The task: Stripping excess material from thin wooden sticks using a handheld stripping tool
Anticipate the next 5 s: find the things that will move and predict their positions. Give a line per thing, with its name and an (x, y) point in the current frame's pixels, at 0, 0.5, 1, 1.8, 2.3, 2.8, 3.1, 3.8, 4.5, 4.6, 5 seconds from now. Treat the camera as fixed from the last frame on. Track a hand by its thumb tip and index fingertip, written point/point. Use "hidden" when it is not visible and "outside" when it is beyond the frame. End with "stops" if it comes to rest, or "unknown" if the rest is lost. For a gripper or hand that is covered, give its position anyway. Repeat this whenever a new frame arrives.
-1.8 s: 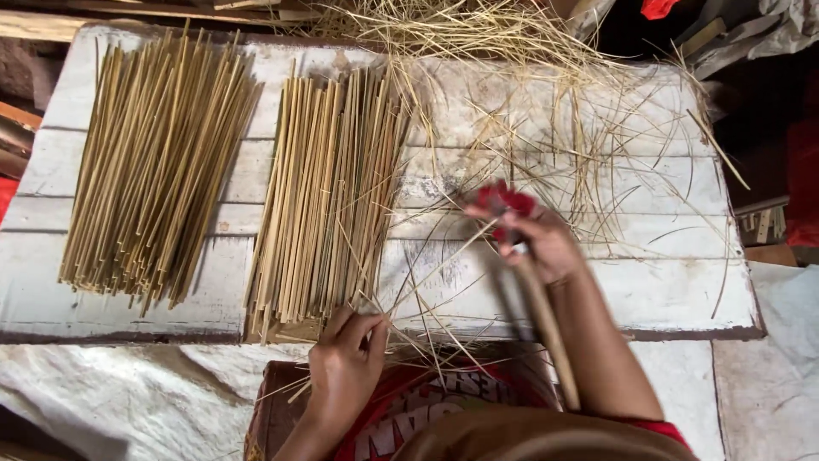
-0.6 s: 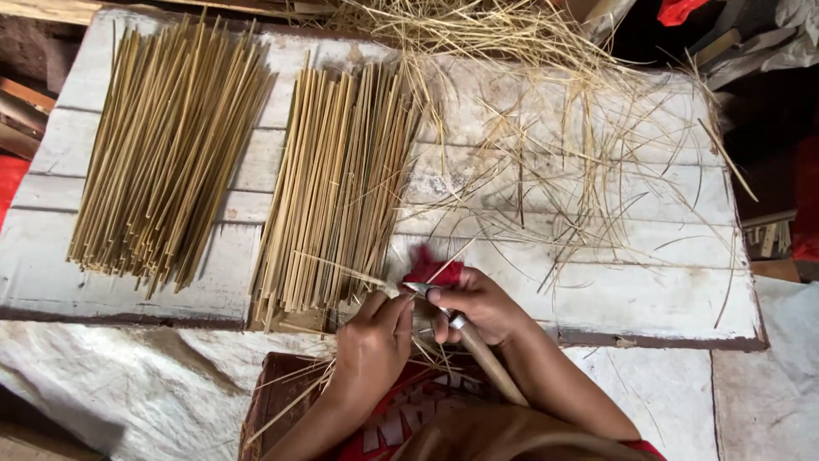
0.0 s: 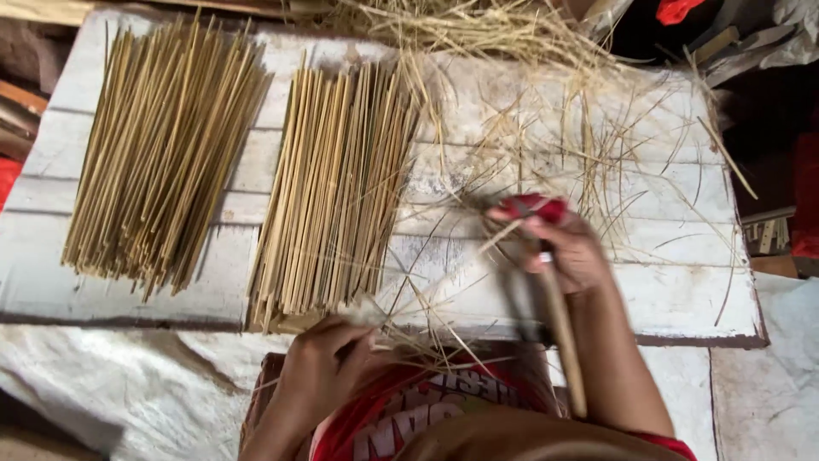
knife with long wooden handle: (555, 314) (513, 317) (514, 267) (507, 285) (516, 335) (519, 340) (520, 342) (588, 337) (625, 334) (622, 335) (598, 335)
thin wooden stick: (399, 307) (369, 319) hidden hidden hidden hidden hidden hidden hidden hidden hidden
tangled heap of wood shavings: (473, 28) (473, 28) (473, 28) (473, 28) (473, 28) (473, 28) (473, 28) (473, 28) (469, 3) outside (413, 10)
left hand: (374, 336)/(377, 325) (343, 347)/(346, 340) (215, 328)/(212, 336) (242, 255)/(237, 254) (317, 251)/(311, 249) (306, 238)/(302, 238) (329, 235)/(320, 229) (395, 307)/(401, 305) (406, 94)/(397, 39) (387, 77)/(371, 24) (387, 91)/(395, 110)
right hand: (520, 230)/(511, 221) (469, 253)/(458, 244) (472, 176)/(464, 163) (463, 195)/(446, 176) (485, 273)/(474, 259) (481, 277)/(472, 263) (486, 280)/(476, 266) (578, 258)/(564, 233) (630, 255)/(620, 256) (624, 259)/(612, 260) (590, 251)/(573, 236)

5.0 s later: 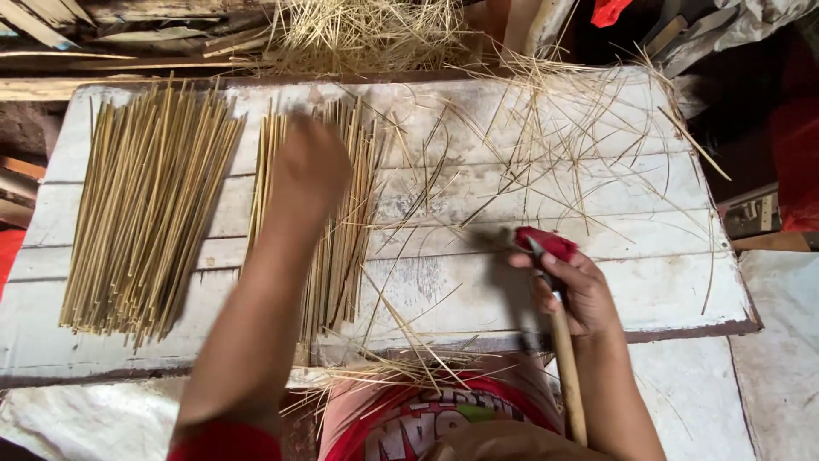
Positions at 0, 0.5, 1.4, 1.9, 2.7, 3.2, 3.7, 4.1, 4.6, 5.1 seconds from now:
knife with long wooden handle: (562, 341) (557, 336) (574, 311) (503, 331) (533, 279) (549, 263) (533, 291) (471, 342) (456, 347) (446, 345)
thin wooden stick: hidden (494, 264) (451, 276) (447, 251) (405, 261) (399, 280) (413, 286) (414, 272) (418, 247) (411, 259)
left hand: (326, 134)/(338, 150) (432, 341)/(430, 307) (377, 356)/(378, 350) (389, 338)/(394, 337) (364, 364)/(379, 353) (357, 383)/(366, 372) (357, 371)/(363, 363) (365, 360)/(370, 355) (365, 344)/(373, 337) (367, 345)/(371, 337)
right hand: (543, 258)/(528, 245) (537, 250)/(524, 235) (530, 213)/(522, 204) (442, 276)/(425, 261) (473, 191)/(471, 165) (514, 171)/(489, 158) (483, 189)/(466, 179) (411, 284)/(391, 267) (398, 294)/(380, 270) (393, 298)/(380, 272)

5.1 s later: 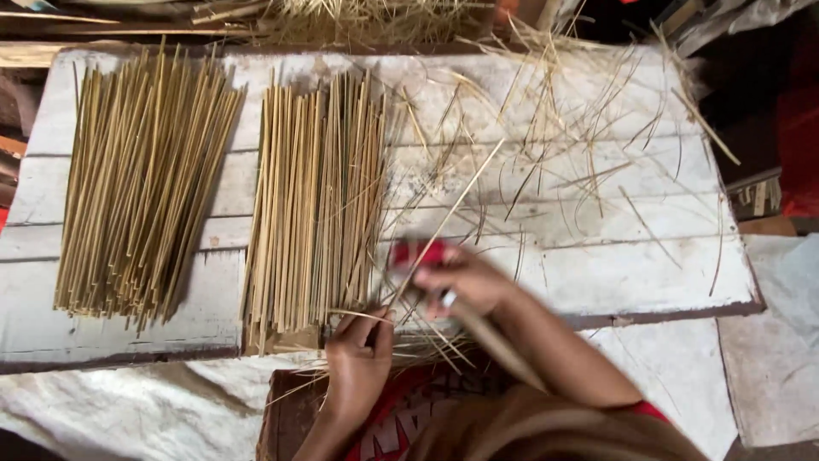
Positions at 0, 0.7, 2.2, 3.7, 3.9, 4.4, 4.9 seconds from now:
knife with long wooden handle: (473, 324) (562, 273) (486, 350) (519, 325) (543, 318) (476, 349) (470, 344)
thin wooden stick: (435, 236) (429, 281) (389, 335) (402, 264) (435, 259) (423, 286) (429, 281)
left hand: (389, 324)/(393, 316) (383, 343)/(384, 336) (400, 324)/(407, 317) (357, 288)/(370, 277) (326, 327)/(328, 312) (401, 313)/(401, 301) (404, 330)/(412, 329)
right hand: (421, 276)/(402, 250) (500, 196)/(481, 175) (441, 282)/(431, 276) (495, 236)/(454, 233) (508, 240)/(495, 238) (437, 297)/(435, 300) (434, 297)/(415, 273)

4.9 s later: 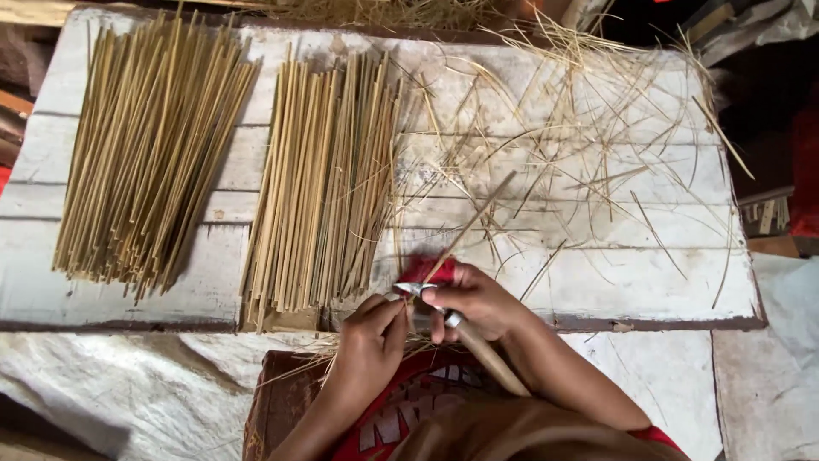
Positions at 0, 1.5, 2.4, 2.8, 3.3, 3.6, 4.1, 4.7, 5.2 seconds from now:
knife with long wooden handle: (468, 336) (469, 333) (575, 283) (542, 302) (517, 314) (481, 331) (468, 332) (517, 316) (528, 311)
thin wooden stick: (433, 269) (432, 277) (422, 279) (441, 270) (431, 274) (413, 289) (375, 319) (352, 343) (347, 344)
left hand: (403, 317)/(411, 316) (408, 328)/(422, 307) (391, 331)/(401, 315) (401, 320)/(411, 318) (397, 316)/(401, 309) (399, 307)/(405, 304) (400, 303)/(405, 297) (398, 315)/(402, 310) (401, 310)/(399, 309)
right hand: (437, 286)/(418, 261) (445, 283)/(434, 274) (541, 202)/(534, 186) (501, 233)/(486, 221) (476, 254)/(460, 242) (452, 270)/(434, 240) (433, 294)/(418, 279) (474, 252)/(450, 234) (491, 248)/(477, 227)

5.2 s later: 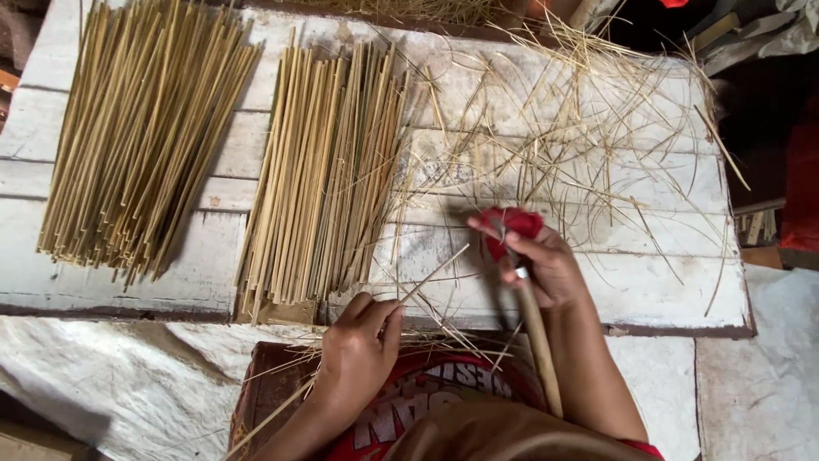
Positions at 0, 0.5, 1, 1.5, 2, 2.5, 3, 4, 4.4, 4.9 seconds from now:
knife with long wooden handle: (532, 316) (543, 317) (543, 328) (556, 322) (580, 295) (599, 292) (510, 324) (472, 334) (542, 302) (529, 303)
thin wooden stick: (348, 346) (359, 293) (373, 227) (493, 245) (472, 260) (468, 262) (431, 280) (420, 279) (418, 280) (409, 278)
left hand: (404, 312)/(402, 311) (404, 316)/(408, 316) (313, 231)/(322, 224) (367, 319)/(381, 303) (382, 339)/(391, 348) (381, 336)/(387, 346) (404, 310)/(411, 300) (400, 296)/(406, 291) (372, 314)/(378, 307) (370, 322)/(369, 304)
right hand: (498, 252)/(482, 230) (518, 240)/(498, 208) (574, 223)/(493, 235) (522, 244)/(509, 226) (549, 204)/(545, 204) (570, 202)/(552, 180) (472, 265)/(453, 245) (445, 281)/(433, 263) (505, 225)/(487, 205) (482, 236)/(474, 223)

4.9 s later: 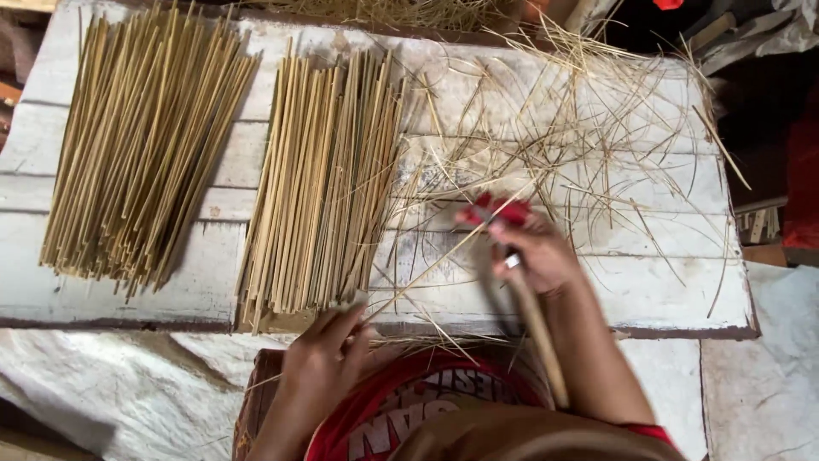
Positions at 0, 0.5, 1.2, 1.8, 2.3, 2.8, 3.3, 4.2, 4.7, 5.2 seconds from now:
knife with long wooden handle: (530, 310) (461, 342) (500, 326) (505, 318) (509, 310) (507, 253) (370, 242) (569, 329) (517, 330) (517, 333)
thin wooden stick: (409, 286) (364, 339) (427, 270) (398, 280) (401, 283) hidden hidden hidden hidden hidden
thin wooden stick: hidden hidden hidden hidden hidden hidden hidden hidden (456, 255) (491, 229)
left hand: (371, 329)/(370, 311) (395, 316)/(397, 312) (383, 322)/(394, 317) (377, 311)/(385, 305) (352, 329)/(358, 327) (222, 273)/(226, 270) (182, 212)/(171, 207) (344, 242)/(347, 230) (405, 303)/(407, 290) (415, 311)/(415, 295)
right hand: (482, 242)/(474, 229) (426, 293)/(406, 273) (458, 261)/(447, 260) (474, 249)/(465, 200) (463, 244)/(448, 233) (462, 146)/(453, 134) (270, 159)/(257, 147) (557, 257)/(543, 227) (477, 262)/(461, 243) (471, 266)/(455, 253)

